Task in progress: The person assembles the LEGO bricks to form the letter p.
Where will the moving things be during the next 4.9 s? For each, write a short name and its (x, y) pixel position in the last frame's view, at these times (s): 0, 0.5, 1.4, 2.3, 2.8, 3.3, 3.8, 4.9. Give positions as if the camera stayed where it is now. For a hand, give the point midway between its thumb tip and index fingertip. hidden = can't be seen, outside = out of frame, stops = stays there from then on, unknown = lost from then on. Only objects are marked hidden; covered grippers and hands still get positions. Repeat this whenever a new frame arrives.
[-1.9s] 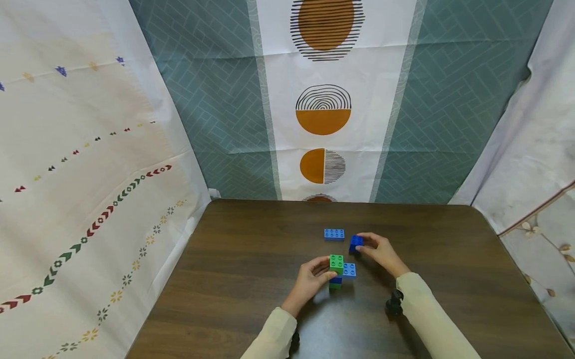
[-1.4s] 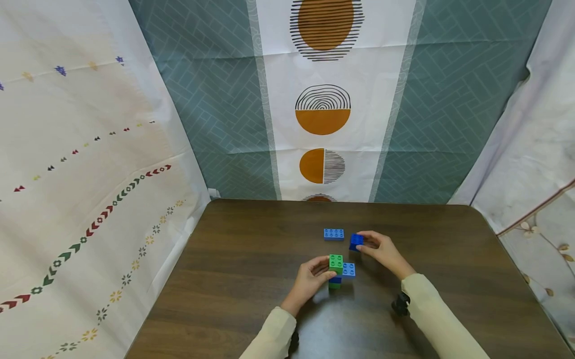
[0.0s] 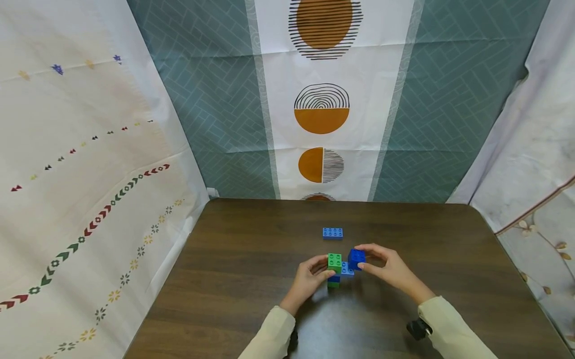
right hand: (355, 257) (353, 262) (352, 265) (351, 262) (353, 248) (349, 230) (347, 226) (338, 231)

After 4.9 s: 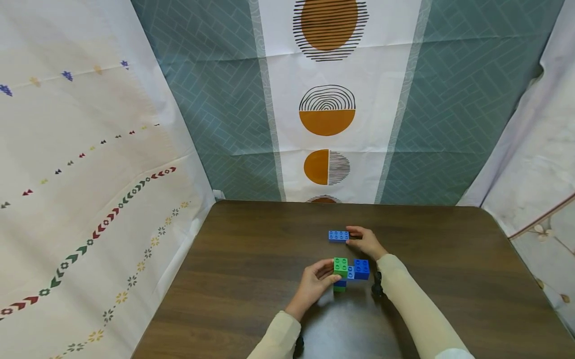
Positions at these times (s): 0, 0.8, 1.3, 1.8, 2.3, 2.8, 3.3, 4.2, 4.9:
light blue long LEGO brick: (339, 236) (339, 238) (341, 235) (344, 231) (346, 230) (347, 233) (349, 241) (348, 260) (349, 262)
right hand: (344, 234) (344, 237) (347, 234) (350, 231) (352, 229) (354, 234) (355, 242) (357, 260) (355, 263)

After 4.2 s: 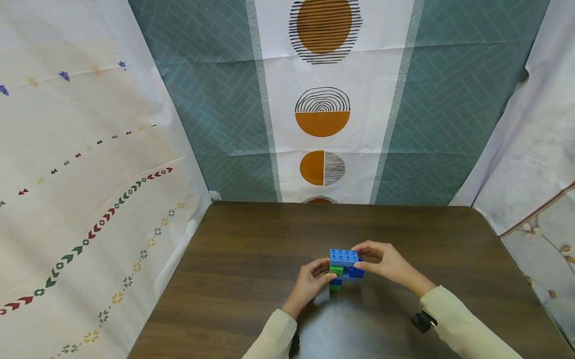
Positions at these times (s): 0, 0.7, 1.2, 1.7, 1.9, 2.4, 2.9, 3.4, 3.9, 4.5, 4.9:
right hand: (352, 258) (350, 262) (348, 261) (345, 261) (345, 261) (342, 261) (341, 261) (344, 260) (360, 266) stops

